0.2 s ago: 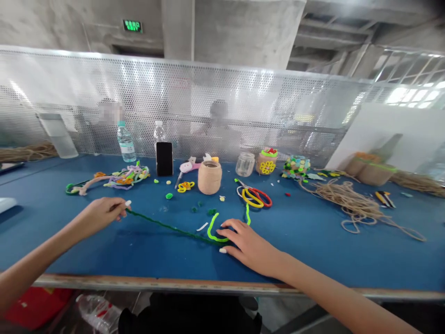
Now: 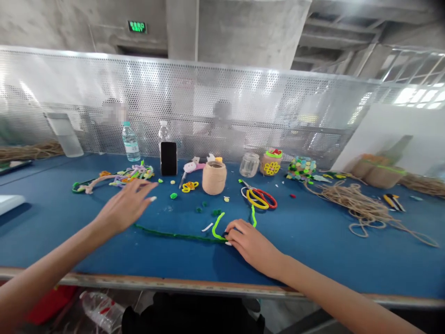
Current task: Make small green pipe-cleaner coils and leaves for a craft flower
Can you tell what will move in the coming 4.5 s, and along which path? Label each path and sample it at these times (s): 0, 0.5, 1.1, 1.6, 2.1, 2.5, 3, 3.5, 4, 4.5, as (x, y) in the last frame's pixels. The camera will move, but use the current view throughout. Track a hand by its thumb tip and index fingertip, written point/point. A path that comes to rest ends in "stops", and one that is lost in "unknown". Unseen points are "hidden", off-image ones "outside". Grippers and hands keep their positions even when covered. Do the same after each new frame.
lime green pipe cleaner: (222, 238) (222, 212) (229, 205) (209, 186) (200, 213) (173, 248) (174, 258) (181, 229) (179, 236) (174, 235)
left hand: (152, 198)/(158, 188) (209, 210)/(211, 217) (193, 190)/(197, 192) (173, 175)/(177, 179) (149, 190)/(154, 195) (113, 228)/(124, 233) (149, 250)/(162, 233) (219, 247)/(228, 249) (224, 250)/(230, 259) (220, 251)/(230, 258)
right hand: (230, 238)/(226, 242) (237, 213)/(232, 218) (233, 205)/(230, 213) (244, 200)/(238, 201) (258, 237)/(242, 234) (230, 261)/(224, 266) (237, 262)/(223, 265) (241, 254)/(237, 257) (252, 265)/(238, 260) (250, 250)/(239, 257)

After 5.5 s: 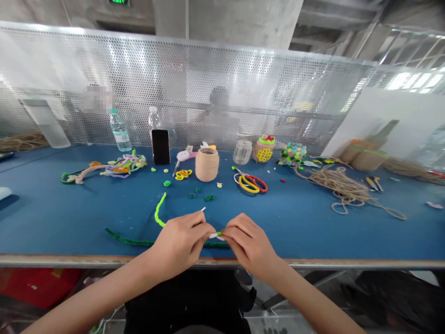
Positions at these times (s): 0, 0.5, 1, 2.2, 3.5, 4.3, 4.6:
dark green pipe cleaner: (146, 244) (146, 244) (157, 241) (208, 205) (182, 135) (182, 146) (183, 145)
lime green pipe cleaner: (162, 224) (164, 228) (170, 229) (213, 200) (193, 145) (186, 166) (189, 162)
left hand: (208, 230)/(213, 237) (205, 237)/(214, 238) (207, 242)/(207, 245) (220, 209)/(222, 197) (185, 134)/(182, 138) (186, 138)/(189, 145) (186, 139)/(191, 144)
right hand: (225, 235)/(221, 238) (233, 250)/(221, 235) (236, 240)/(231, 245) (240, 196)/(238, 203) (192, 181)/(196, 185) (190, 188)/(187, 191) (186, 193)/(186, 195)

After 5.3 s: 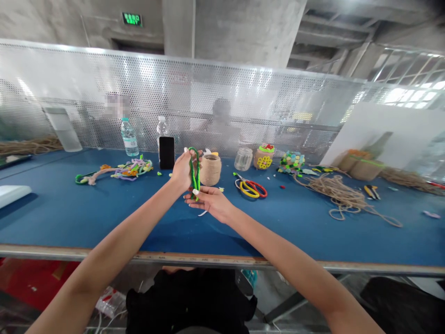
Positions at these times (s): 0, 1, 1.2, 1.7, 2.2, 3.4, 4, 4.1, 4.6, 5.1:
dark green pipe cleaner: (193, 151) (208, 146) (209, 145) (223, 150) (207, 145) (227, 169) (226, 169) (225, 169) (220, 172) (220, 173)
lime green pipe cleaner: (196, 163) (216, 151) (219, 149) (238, 154) (224, 146) (237, 169) (225, 171) (223, 172) (218, 174) (219, 175)
left hand: (194, 149)/(197, 154) (214, 173)/(215, 176) (213, 171)/(215, 174) (219, 181)/(218, 186) (217, 173)/(218, 174) (219, 182)/(219, 182) (212, 174)/(213, 175) (209, 172)/(211, 173) (207, 173)/(206, 173) (207, 175)/(205, 175)
right hand: (192, 193)/(190, 192) (208, 182)/(206, 182) (207, 183)/(205, 183) (206, 183)/(205, 189) (207, 184)/(206, 190) (225, 170)/(226, 172) (236, 164)/(237, 167) (236, 165)/(237, 168) (229, 170)/(228, 166) (227, 171)/(228, 172)

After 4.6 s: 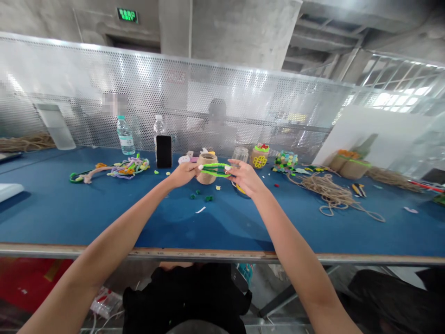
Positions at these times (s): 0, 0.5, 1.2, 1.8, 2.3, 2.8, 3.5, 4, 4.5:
dark green pipe cleaner: (217, 170) (217, 171) (208, 177) (208, 176) (181, 181) (185, 179) (219, 178) (201, 165) (187, 158)
lime green pipe cleaner: (216, 172) (216, 173) (208, 175) (208, 174) (179, 180) (183, 178) (220, 180) (204, 164) (190, 157)
left hand: (204, 171)/(203, 172) (204, 173)/(202, 173) (196, 173)/(194, 175) (195, 172)/(192, 174) (221, 189)/(226, 179) (221, 186)/(223, 178) (217, 181)/(216, 181) (201, 167)/(199, 166) (187, 159)/(185, 159)
right hand: (225, 167)/(225, 164) (224, 169)/(224, 170) (220, 186)/(218, 186) (218, 189)/(216, 185) (216, 182)/(217, 186) (220, 181)/(219, 183) (223, 177)/(221, 180) (232, 181)/(233, 179) (239, 184)/(241, 182)

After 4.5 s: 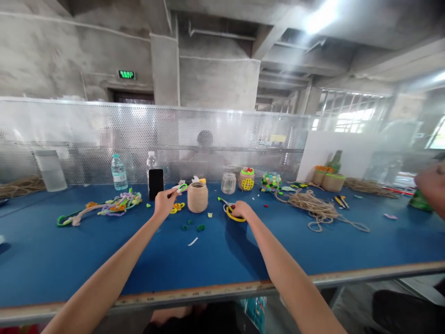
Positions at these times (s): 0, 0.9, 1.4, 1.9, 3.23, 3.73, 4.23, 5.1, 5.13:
dark green pipe cleaner: (179, 188) (176, 185) (186, 190) (194, 194) (138, 223) stops
lime green pipe cleaner: (182, 187) (179, 181) (190, 187) (198, 191) (138, 220) stops
red and yellow scissors: (234, 212) (200, 211) (202, 211) (203, 212) (245, 231) stops
jar covered in colorful coils and leaves: (271, 183) (271, 183) (271, 183) (271, 183) (269, 182) (243, 206) (220, 222) (212, 233) (212, 233)
left hand: (179, 190)/(177, 190) (175, 185)/(173, 183) (186, 191)/(185, 189) (194, 196)/(193, 194) (152, 204)/(150, 205) (208, 228)/(214, 210) (219, 242)/(227, 231) (190, 200)/(199, 195) (192, 196)/(199, 193)
right hand: (230, 209)/(233, 207) (195, 210)/(190, 210) (193, 208)/(189, 207) (199, 200)/(190, 216) (263, 173)/(265, 172) (244, 188)/(247, 189) (223, 204)/(224, 208) (218, 228)/(215, 226) (218, 230)/(214, 226)

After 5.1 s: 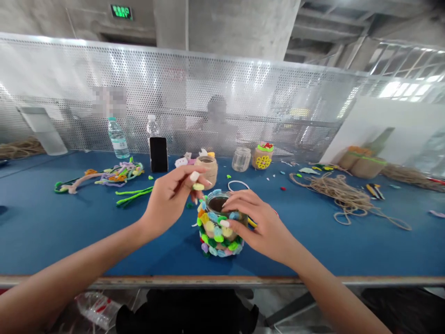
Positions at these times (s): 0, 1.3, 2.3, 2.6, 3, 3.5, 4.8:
jar covered in colorful coils and leaves: (220, 225) (235, 229) (239, 233) (241, 229) (244, 231) (252, 247) (216, 212)
left hand: (197, 177)/(207, 173) (226, 198)/(239, 196) (225, 229)/(238, 218) (224, 225)/(237, 220) (225, 224)/(236, 224) (235, 235)/(229, 230) unknown
right hand: (230, 223)/(225, 218) (243, 219)/(250, 208) (248, 220)/(242, 215) (244, 231)/(238, 230) (245, 223)/(244, 218) (242, 218)/(236, 218) (245, 201)/(234, 188)

